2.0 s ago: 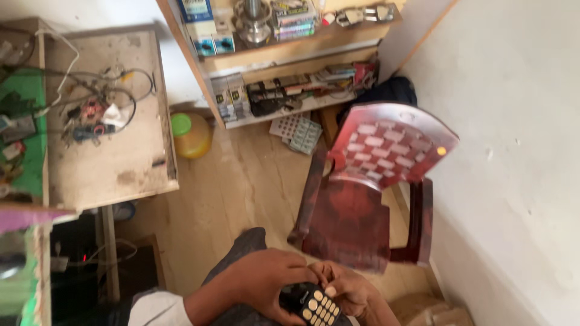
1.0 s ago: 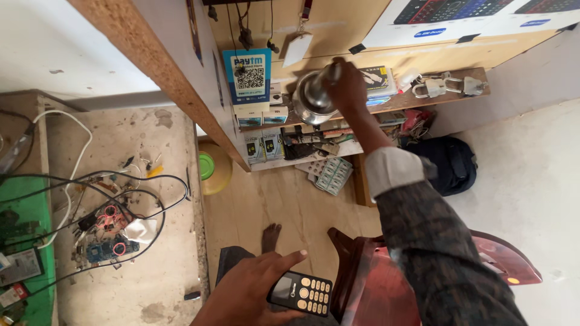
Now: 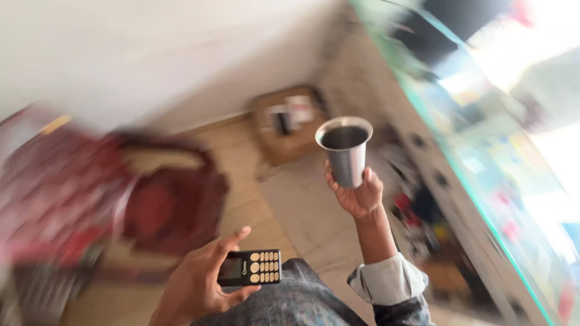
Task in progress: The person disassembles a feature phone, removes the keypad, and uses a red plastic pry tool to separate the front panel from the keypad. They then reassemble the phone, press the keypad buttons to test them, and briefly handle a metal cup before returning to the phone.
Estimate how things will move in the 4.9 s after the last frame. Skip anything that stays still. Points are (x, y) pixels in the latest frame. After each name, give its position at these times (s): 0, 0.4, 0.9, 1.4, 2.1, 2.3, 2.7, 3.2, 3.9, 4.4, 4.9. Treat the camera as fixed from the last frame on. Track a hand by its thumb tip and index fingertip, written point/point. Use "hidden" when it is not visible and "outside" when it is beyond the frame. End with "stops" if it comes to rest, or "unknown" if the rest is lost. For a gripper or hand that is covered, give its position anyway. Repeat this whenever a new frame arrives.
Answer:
steel cup: (345, 151) (488, 197) (509, 145) (519, 132) hidden hidden hidden hidden hidden hidden hidden
black phone front panel with gold keypad: (249, 268) (369, 214) (452, 141) (498, 130) (563, 159) (555, 166) (549, 152) (547, 151) (553, 159) (546, 177) (539, 182)
copper-colored feature phone body: (249, 270) (364, 216) (447, 144) (493, 133) (556, 162) (548, 169) (541, 156) (540, 154) (546, 162) (539, 180) (532, 184)
left hand: (255, 290)/(245, 226) (358, 232)/(379, 197) (440, 155)/(456, 137) (487, 142)/(501, 126) (556, 171)/(558, 150) (560, 174)/(566, 155) (553, 157)/(565, 142) (545, 150)/(557, 140) (553, 160)/(570, 147) (539, 173)/(579, 170) (531, 175)/(578, 174)
right hand: (369, 170)/(339, 154) (461, 195)/(486, 193) (492, 135)/(528, 135) (501, 128)/(531, 133) (561, 187)/(546, 176) (559, 184)/(544, 174) (549, 176)/(546, 169) (547, 171)/(546, 164) (555, 180)/(550, 177) (539, 190)/(534, 191) (530, 188)/(520, 188)

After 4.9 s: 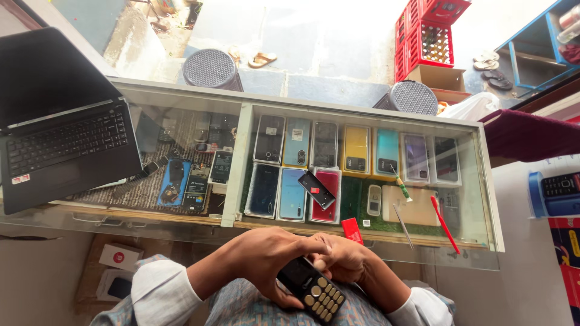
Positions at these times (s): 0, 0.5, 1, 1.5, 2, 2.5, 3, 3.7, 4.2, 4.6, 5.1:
black phone front panel with gold keypad: (312, 289) (298, 238) (287, 212) (228, 192) (247, 193) (235, 202) stops
copper-colored feature phone body: (312, 291) (298, 241) (290, 226) (304, 209) (319, 223) (368, 254) (393, 233) (389, 233) (313, 203) (268, 210) (257, 213)
left hand: (297, 305)/(327, 249) (291, 260)/(291, 223) (286, 232)/(271, 198) (238, 194)/(221, 189) (255, 197)/(248, 187) (344, 257)/(355, 232) (382, 262)/(383, 223) (375, 251)/(374, 220) (300, 221)/(302, 201) (265, 240)/(259, 199) (250, 242)/(253, 204)
right hand: (320, 266)/(317, 259) (329, 223)/(304, 216) (316, 233)/(307, 199) (334, 218)/(325, 191) (356, 222)/(337, 198) (420, 256)/(390, 220) (423, 214)/(434, 182) (426, 185)/(440, 170) (371, 247)/(374, 241) (334, 199)/(335, 195) (331, 191)/(331, 188)

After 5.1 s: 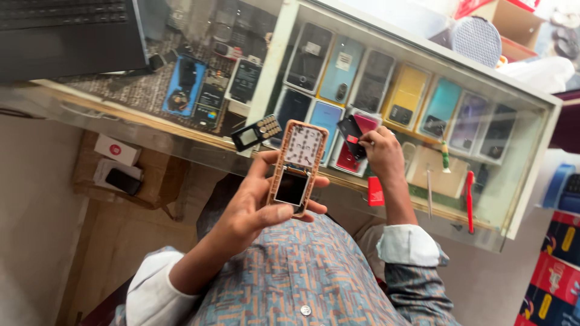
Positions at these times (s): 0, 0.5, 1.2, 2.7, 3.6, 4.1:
copper-colored feature phone body: (297, 167) (291, 173) (349, 193) (442, 209) (426, 216) (408, 220)
left hand: (288, 204)/(290, 152) (286, 162)/(302, 154) (352, 185)/(365, 179) (454, 208)/(455, 203) (437, 215)/(437, 209) (427, 219)/(424, 209)
right hand: (360, 141)/(361, 138) (380, 154)/(378, 147) (400, 202)/(399, 190) (461, 214)/(465, 205) (446, 217)/(448, 210) (435, 221)/(428, 214)

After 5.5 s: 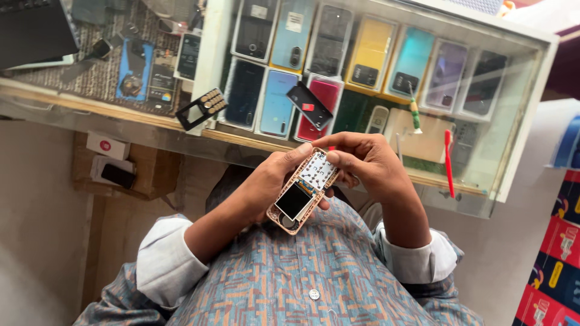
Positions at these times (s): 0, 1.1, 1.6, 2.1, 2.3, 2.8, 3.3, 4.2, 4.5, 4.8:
black phone front panel with gold keypad: (201, 109) (204, 107) (226, 76) (235, 200) (242, 222) (251, 56) (195, 36) (304, 120) (216, 131) (205, 134)
copper-colored feature phone body: (304, 190) (152, 136) (140, 136) (166, 127) (187, 126) (237, 145) (251, 159) (222, 132) (211, 128) (213, 137)
left hand: (302, 143)/(331, 169) (76, 133)/(142, 99) (131, 139)/(138, 100) (149, 131)/(174, 82) (168, 132)/(198, 82) (238, 152)/(246, 97) (252, 166)/(263, 117) (164, 92)/(236, 86) (166, 97)/(230, 84) (159, 104)/(222, 85)
right hand: (330, 154)/(317, 145) (223, 122)/(209, 97) (239, 90)/(236, 72) (291, 197)/(225, 195) (301, 223)/(253, 205) (262, 82)/(251, 47) (243, 71)/(217, 33) (324, 139)/(318, 99) (227, 156)/(240, 114) (215, 156)/(225, 112)

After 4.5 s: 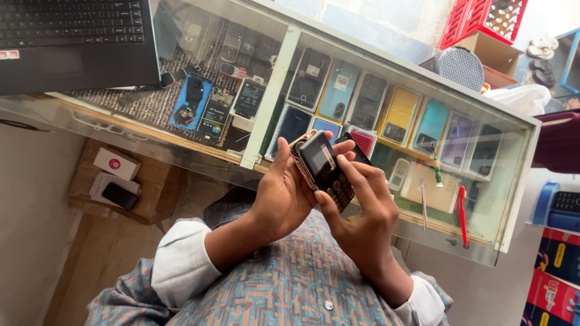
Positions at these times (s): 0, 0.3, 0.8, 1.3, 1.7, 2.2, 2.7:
black phone front panel with gold keypad: (326, 171) (317, 173) (317, 176) (315, 183) (318, 192) (315, 196) (292, 173)
copper-colored feature phone body: (308, 167) (314, 175) (314, 178) (315, 183) (318, 192) (314, 194) (292, 173)
left hand: (275, 136)/(329, 132) (271, 142)/(325, 133) (269, 146)/(324, 137) (311, 167)/(335, 148) (312, 174)/(341, 159) (310, 172)/(339, 164) (277, 138)/(306, 135)
right hand: (321, 192)/(344, 158) (310, 191)/(333, 156) (307, 197)/(331, 161) (325, 197)/(338, 173) (337, 198)/(333, 190) (332, 194)/(329, 188) (317, 193)/(315, 193)

